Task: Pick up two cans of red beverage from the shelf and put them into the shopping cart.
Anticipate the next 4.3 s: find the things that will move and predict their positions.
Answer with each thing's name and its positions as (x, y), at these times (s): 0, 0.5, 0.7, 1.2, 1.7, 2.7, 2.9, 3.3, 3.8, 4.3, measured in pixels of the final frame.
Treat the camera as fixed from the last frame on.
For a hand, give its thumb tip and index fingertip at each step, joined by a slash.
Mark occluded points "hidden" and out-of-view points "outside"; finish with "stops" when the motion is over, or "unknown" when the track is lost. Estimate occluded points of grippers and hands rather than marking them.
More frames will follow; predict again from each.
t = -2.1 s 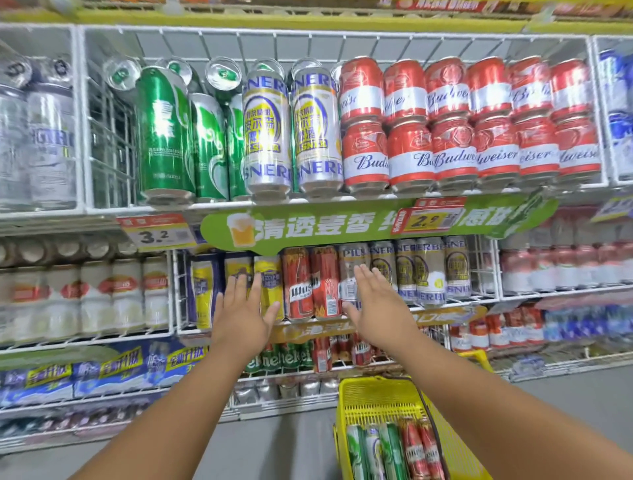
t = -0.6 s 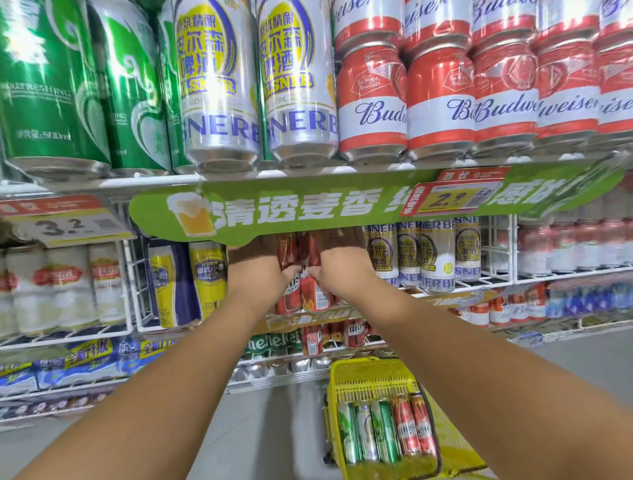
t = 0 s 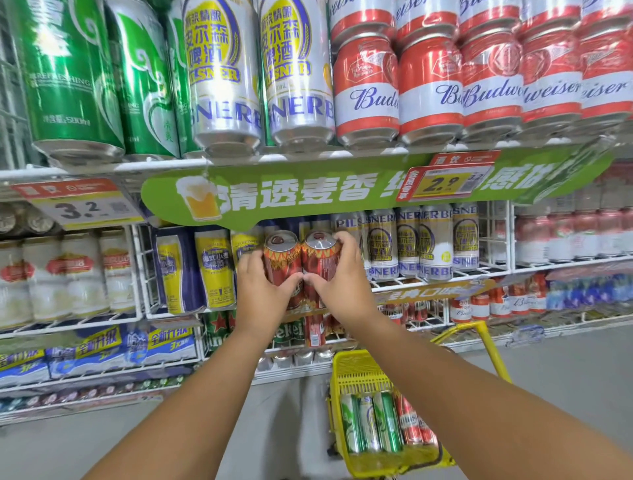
red Wusu beer can: (283, 269) (284, 288) (302, 319) (384, 384) (381, 413) (370, 420) stops
red Wusu beer can: (320, 267) (334, 286) (359, 309) (449, 376) (419, 410) (402, 425) stops
left hand: (303, 273)/(264, 251) (304, 295)/(272, 261) (319, 314)/(284, 279) (402, 373)/(361, 346) (389, 402)/(373, 388) (378, 409)/(357, 399) (375, 409)/(355, 402) (373, 411)/(347, 399) (374, 415)/(357, 390) (368, 401)/(354, 375)
right hand: (305, 273)/(335, 235) (314, 296)/(342, 258) (341, 314)/(365, 276) (445, 375)/(449, 340) (409, 402)/(413, 387) (389, 411)/(405, 405) (389, 409)/(407, 398) (390, 406)/(410, 389) (393, 405)/(404, 383) (405, 397)/(407, 372)

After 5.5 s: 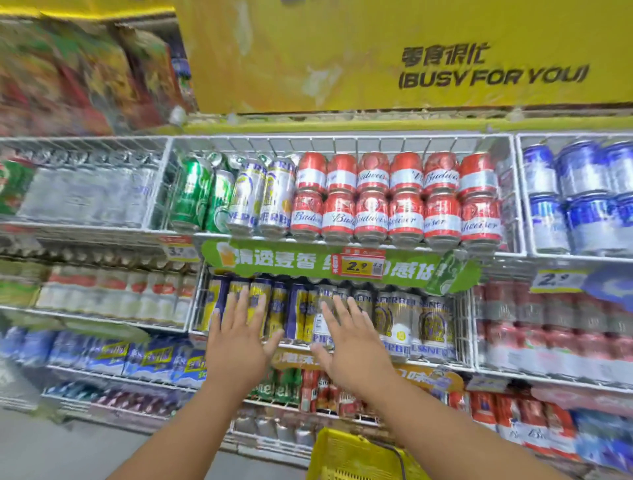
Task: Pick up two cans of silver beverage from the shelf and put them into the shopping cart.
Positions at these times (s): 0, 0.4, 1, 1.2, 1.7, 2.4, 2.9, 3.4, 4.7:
silver Pilsner beer can: (246, 196) (246, 196) (246, 196) (246, 196) (244, 193) (248, 196) (230, 190) (218, 189) (349, 442)
silver Pilsner beer can: (277, 197) (277, 197) (277, 197) (277, 197) (276, 193) (285, 194) (268, 196) (261, 190) (421, 472)
left hand: (279, 327)/(260, 291) (200, 283)/(189, 249) (194, 217)/(180, 183) (212, 205)/(196, 175) (243, 188)/(227, 177) (255, 190)/(243, 210) (239, 183)/(225, 196) (226, 184)/(214, 198) (362, 441)/(352, 441)
right hand: (313, 339)/(325, 298) (246, 295)/(268, 255) (229, 232)/(259, 196) (237, 216)/(269, 182) (257, 200)/(289, 179) (271, 199)/(299, 178) (254, 201)/(275, 191) (235, 192)/(255, 194) (407, 470)/(419, 465)

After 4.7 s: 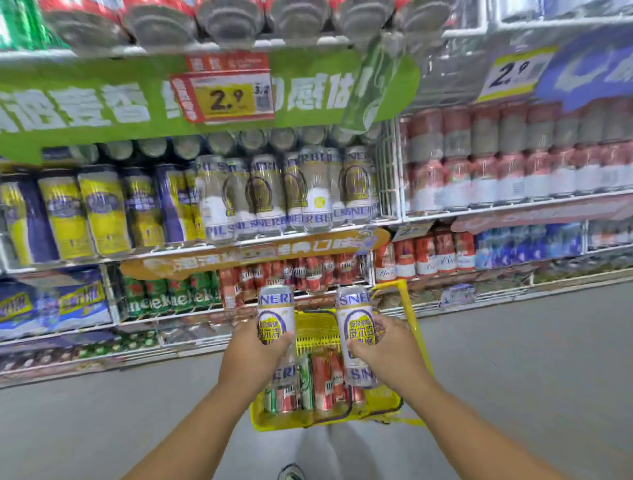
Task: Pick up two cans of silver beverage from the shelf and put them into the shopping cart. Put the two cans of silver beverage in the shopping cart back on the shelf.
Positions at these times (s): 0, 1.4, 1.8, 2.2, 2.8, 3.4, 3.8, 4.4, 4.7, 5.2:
silver Pilsner beer can: (278, 336) (297, 382) (300, 382) (300, 380) stops
silver Pilsner beer can: (358, 336) (330, 373) (334, 371) (339, 371) (368, 369) stops
left hand: (292, 331)/(280, 335) (309, 376)/(289, 382) (312, 382)/(289, 379) (306, 380)/(291, 373) (300, 381)/(287, 372) (297, 393)/(285, 365) (302, 415)/(290, 382) (305, 390)/(291, 363) (311, 376)/(291, 357) (314, 379)/(286, 373)
right hand: (345, 342)/(356, 333) (324, 372)/(338, 366) (329, 374)/(347, 351) (324, 388)/(344, 366) (342, 389)/(344, 377) (361, 382)/(368, 358) (366, 403)/(376, 370) (365, 371)/(374, 345) (363, 363)/(374, 341) (355, 364)/(376, 357)

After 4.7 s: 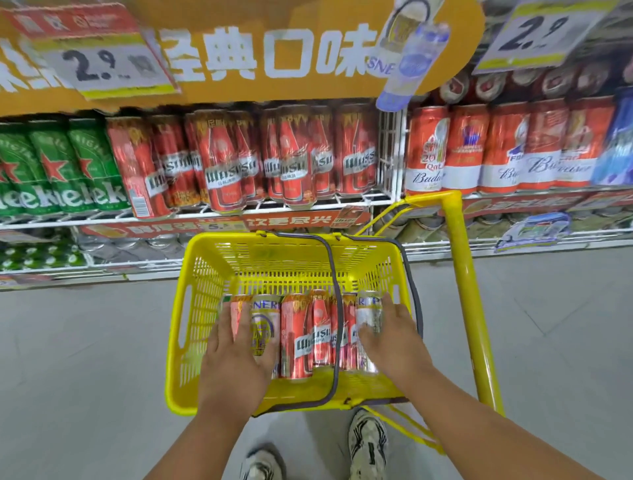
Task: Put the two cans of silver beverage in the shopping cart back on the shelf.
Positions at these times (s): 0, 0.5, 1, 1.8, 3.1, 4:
silver Pilsner beer can: (265, 335) (265, 330) (265, 333) (216, 285) outside outside
silver Pilsner beer can: (370, 331) (369, 325) (365, 327) (394, 292) outside outside
left hand: (274, 339)/(245, 306) (285, 338)/(246, 323) (281, 338)/(252, 327) (229, 283)/(203, 270) outside outside
right hand: (363, 324)/(386, 292) (352, 320)/(386, 313) (351, 330)/(378, 315) (372, 292)/(393, 274) outside outside

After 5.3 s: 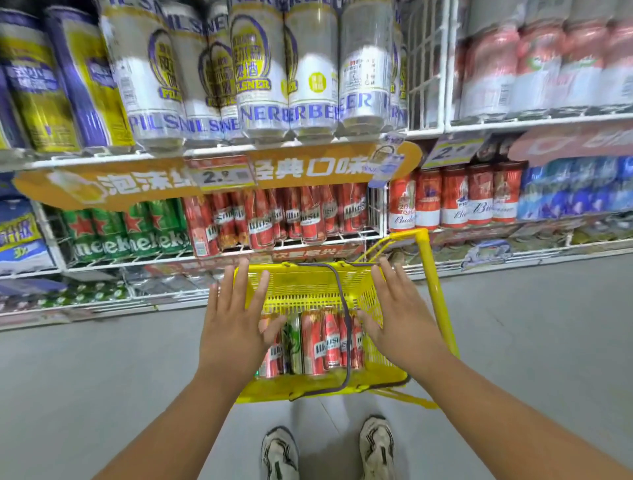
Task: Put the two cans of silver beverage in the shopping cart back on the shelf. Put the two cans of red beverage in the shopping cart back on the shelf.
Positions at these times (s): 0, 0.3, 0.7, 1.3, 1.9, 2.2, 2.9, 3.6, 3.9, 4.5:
red Wusu beer can: (271, 351) (271, 351) (271, 351) (271, 351) (270, 343) (269, 336) (237, 255) (231, 215) stops
red Wusu beer can: (314, 343) (314, 343) (314, 343) (314, 343) (313, 342) (315, 339) (288, 255) (283, 212) stops
left hand: (281, 316)/(261, 276) (280, 338)/(258, 303) (284, 350)/(265, 320) (284, 345)/(257, 320) (283, 342)/(267, 350) (281, 332)/(268, 334) (253, 251)/(242, 258) (248, 217)/(224, 224) (247, 215)/(219, 219) (243, 225)/(212, 208)
right hand: (359, 309)/(379, 272) (347, 328)/(365, 295) (317, 342)/(332, 307) (298, 340)/(321, 312) (299, 338)/(323, 331) (301, 334)/(320, 329) (274, 252)/(287, 249) (267, 210)/(286, 210) (266, 206)/(297, 191) (277, 209)/(297, 203)

